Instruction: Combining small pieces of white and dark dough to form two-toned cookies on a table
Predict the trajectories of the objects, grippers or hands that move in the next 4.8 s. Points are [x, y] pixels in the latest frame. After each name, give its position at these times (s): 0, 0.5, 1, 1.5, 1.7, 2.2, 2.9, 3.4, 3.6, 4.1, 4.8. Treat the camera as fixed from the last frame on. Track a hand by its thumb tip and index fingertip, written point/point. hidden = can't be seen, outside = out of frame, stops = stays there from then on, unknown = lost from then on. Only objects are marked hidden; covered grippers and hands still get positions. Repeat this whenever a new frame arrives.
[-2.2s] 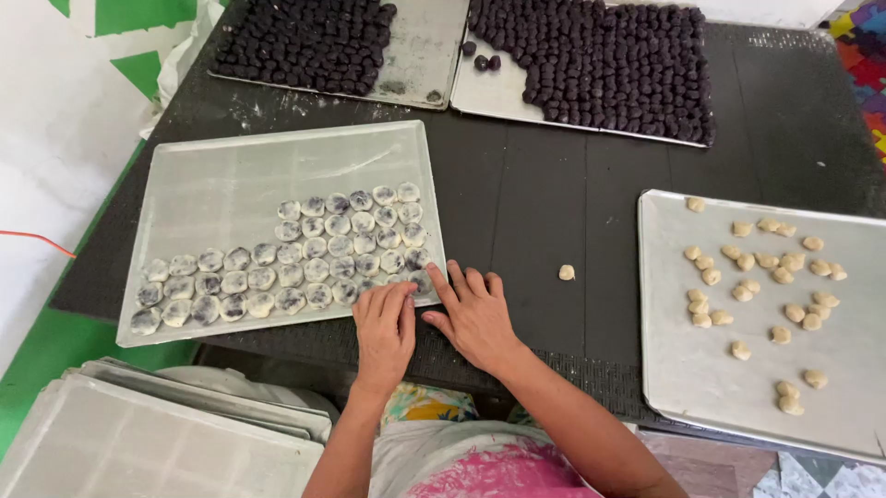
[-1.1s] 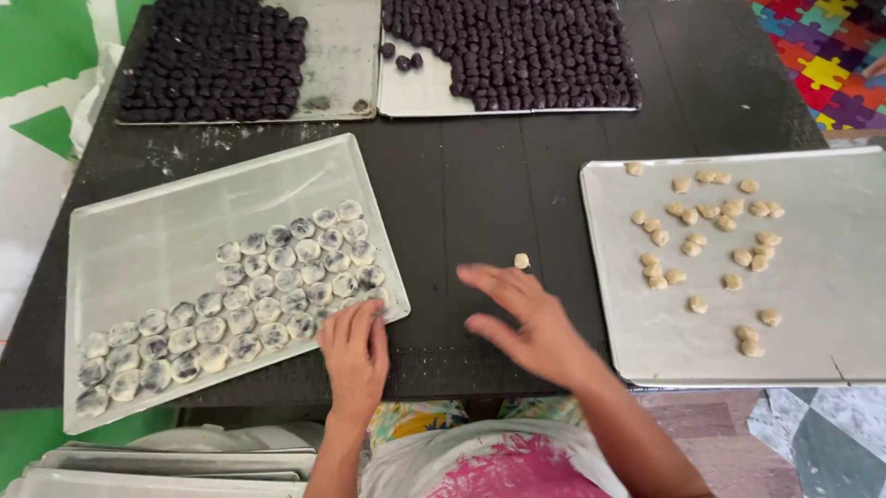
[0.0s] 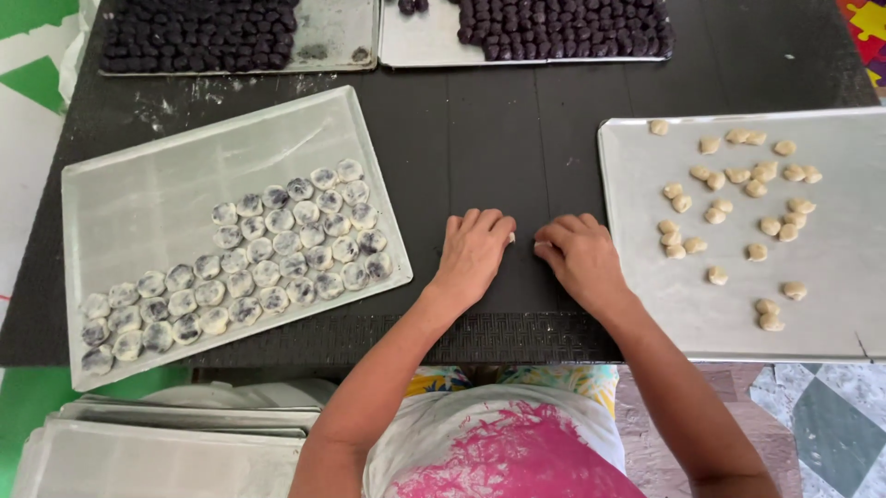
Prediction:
white dough piece: hidden hidden hidden hidden hidden hidden [517, 284] [516, 277] [513, 280] [499, 281] [508, 280]
white dough piece: hidden hidden hidden hidden hidden [668, 199] [558, 237] [531, 279] stops
left hand: [509, 231]/[509, 234] [499, 241]/[506, 219] [471, 227]/[470, 221] [430, 259]/[431, 255] [420, 258]/[425, 250] [485, 257]/[498, 243] [518, 281]/[523, 271] [518, 277]/[522, 266] [515, 283]/[519, 265] [472, 243]/[479, 232] [666, 234]/[676, 223]
right hand: [537, 247]/[540, 240] [529, 196]/[517, 165] [487, 196]/[466, 166] [483, 196]/[458, 164] [515, 189]/[510, 156] [680, 198]/[673, 193] [563, 242]/[559, 233] [535, 284]/[540, 278] [530, 231]/[530, 219] [489, 225]/[476, 201] [678, 233]/[687, 240]

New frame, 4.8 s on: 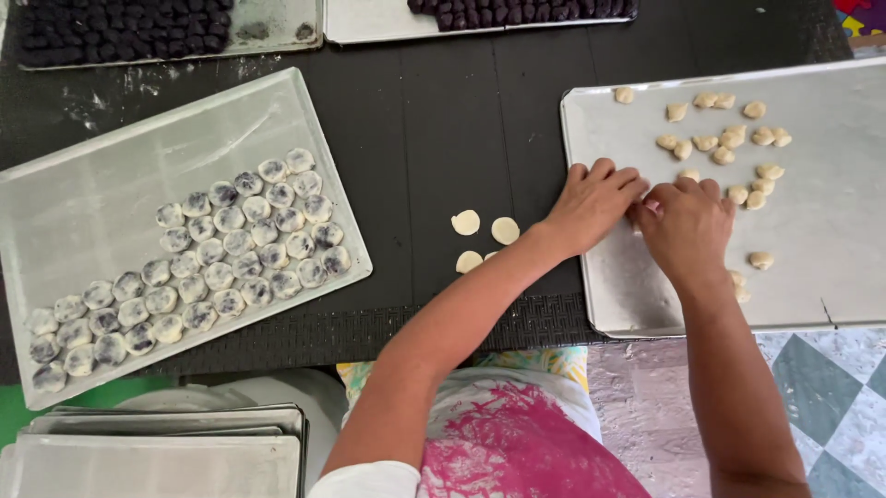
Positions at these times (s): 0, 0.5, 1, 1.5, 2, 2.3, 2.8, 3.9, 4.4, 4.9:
white dough piece: hidden [518, 169] [483, 194] [465, 201] [476, 198] stops
white dough piece: hidden [545, 200] [506, 197] stops
white dough piece: hidden hidden [638, 226] [638, 226] [638, 226] [577, 200] [486, 161] stops
white dough piece: [624, 94] [624, 94] [624, 94] [624, 94] [624, 94] [624, 94] [624, 94] [635, 97] [700, 78] [657, 50]
left hand: [630, 205]/[640, 192] [516, 176]/[519, 157] [481, 198]/[487, 188] [439, 210]/[445, 186] [615, 229]/[620, 210] [630, 228]/[639, 224] [488, 160]/[488, 156] [560, 167]/[565, 157] [647, 145]/[652, 142] [612, 138]/[625, 126]
right hand: [644, 202]/[653, 209] [547, 196]/[549, 182] [505, 137]/[498, 119] [456, 148]/[446, 124] [657, 115]/[672, 106] [658, 113]/[654, 105] [527, 123]/[514, 109] [637, 94]/[642, 89] [715, 76]/[717, 66] [673, 44]/[680, 36]

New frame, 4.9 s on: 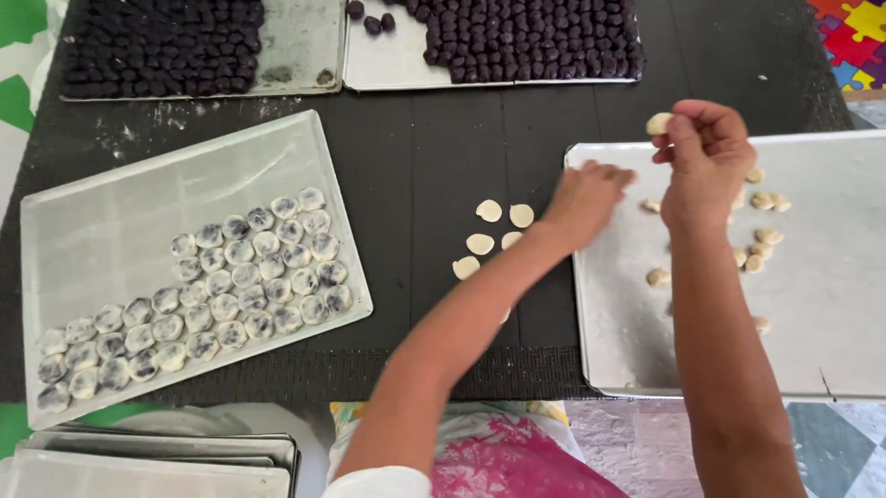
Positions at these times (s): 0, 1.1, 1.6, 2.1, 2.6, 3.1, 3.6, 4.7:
white dough piece: [659, 125] [452, 221] stops
left hand: [617, 193]/[630, 182] [442, 239]/[432, 236] [406, 281]/[401, 273] [416, 280]/[413, 283] [667, 281]/[662, 278] [511, 284]/[510, 277] [542, 304]/[549, 287] [446, 283]/[438, 270]
right hand: [675, 117]/[682, 110] [435, 173]/[444, 170] [410, 191]/[404, 178] [681, 218]/[682, 217] [706, 248]/[712, 240] [546, 259]/[554, 256] [548, 219]/[542, 199] [458, 272]/[460, 263]

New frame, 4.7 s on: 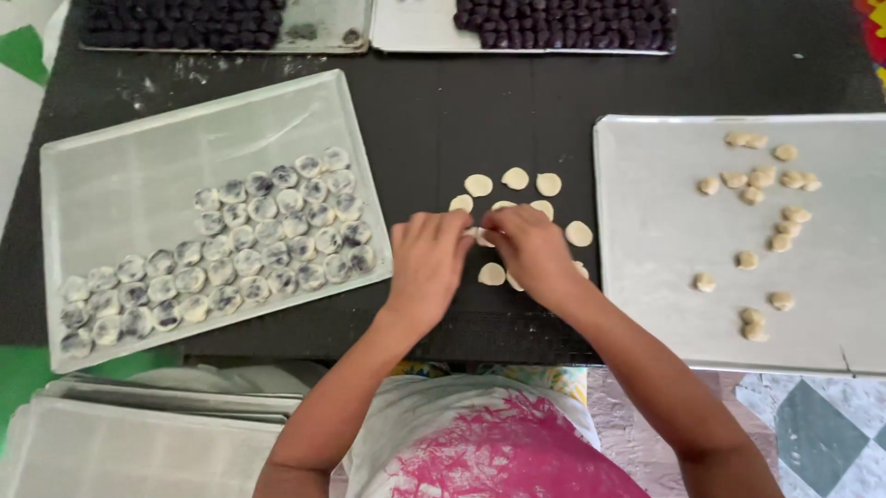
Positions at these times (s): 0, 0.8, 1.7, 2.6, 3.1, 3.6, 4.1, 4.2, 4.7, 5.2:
white dough piece: [483, 237] hidden [460, 239] stops
white dough piece: [471, 232] hidden [452, 268] stops
white dough piece: hidden hidden hidden hidden hidden hidden hidden hidden [645, 131] [457, 156]
left hand: [476, 239]/[468, 226] [399, 249]/[400, 232] [699, 186]/[703, 180] [513, 149]/[512, 143] [489, 140]/[497, 113] [586, 121]/[586, 120] [698, 154]/[713, 139] [695, 148]/[703, 135] [654, 129]/[664, 103] [454, 156]/[450, 148]
right hand: [484, 234]/[486, 225] [409, 217]/[404, 205] [729, 183]/[731, 182] [557, 152]/[555, 150] [537, 96]/[528, 67] [666, 101]/[651, 81] [738, 157]/[741, 155] [731, 159]/[739, 149] [651, 137]/[658, 119] [484, 151]/[487, 145]

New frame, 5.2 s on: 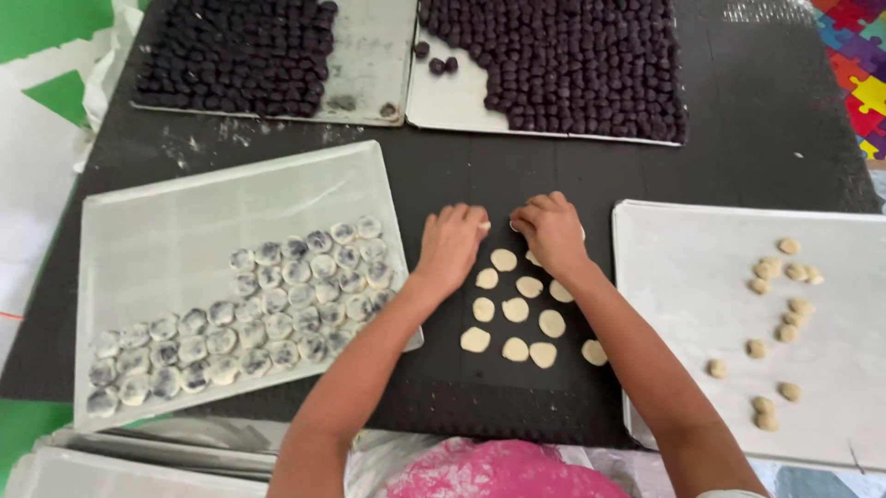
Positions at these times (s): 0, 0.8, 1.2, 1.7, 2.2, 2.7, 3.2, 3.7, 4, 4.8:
white dough piece: [485, 224] [470, 243] [496, 241] stops
white dough piece: [789, 391] [789, 391] [789, 391] [801, 388] [625, 326] [470, 271] [478, 269] stops
left hand: [487, 231]/[483, 223] [435, 338]/[436, 333] [425, 350]/[434, 332] [665, 349]/[675, 337] [685, 309]/[698, 306] [463, 294]/[461, 285] [424, 275]/[424, 260] [490, 141]/[487, 113] [524, 108]/[504, 84] [530, 85]/[512, 81]
right hand: [512, 224]/[515, 218] [467, 187]/[447, 168] [564, 229]/[568, 196] [803, 377]/[806, 375] [720, 321]/[731, 309] [470, 269]/[474, 264] [428, 250]/[419, 213] [564, 177]/[566, 151] [574, 161]/[589, 152] [570, 157]/[587, 152]

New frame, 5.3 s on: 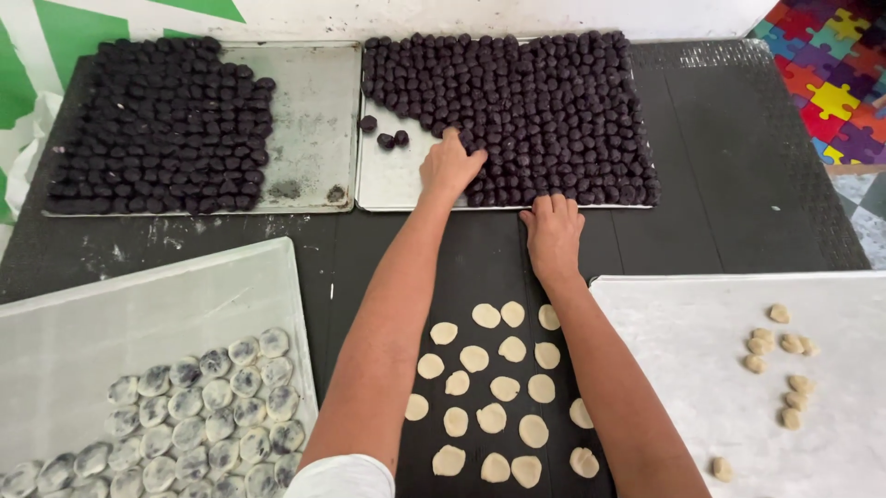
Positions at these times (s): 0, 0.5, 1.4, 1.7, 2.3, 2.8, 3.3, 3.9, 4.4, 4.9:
bunch of dark dough balls: [475, 169] [469, 204] [483, 221] [492, 220] [483, 241] [466, 256] [452, 258] [495, 408] [467, 440] [467, 440]
left hand: [482, 153]/[459, 143] [503, 165]/[489, 163] [521, 165]/[490, 166] [533, 166]/[507, 159] [480, 263]/[480, 219] [490, 429]/[518, 402] [433, 327]/[443, 310] [458, 281]/[456, 272] [438, 340]/[436, 338] [416, 406]/[410, 393]
right hand: [521, 216]/[538, 215] [520, 215]/[537, 213] [525, 215]/[538, 213] [526, 215]/[539, 212] [504, 251]/[497, 217] [534, 349]/[517, 343] [445, 272]/[452, 236] [507, 398]/[501, 365] [497, 379]/[496, 367] [453, 381]/[454, 368]

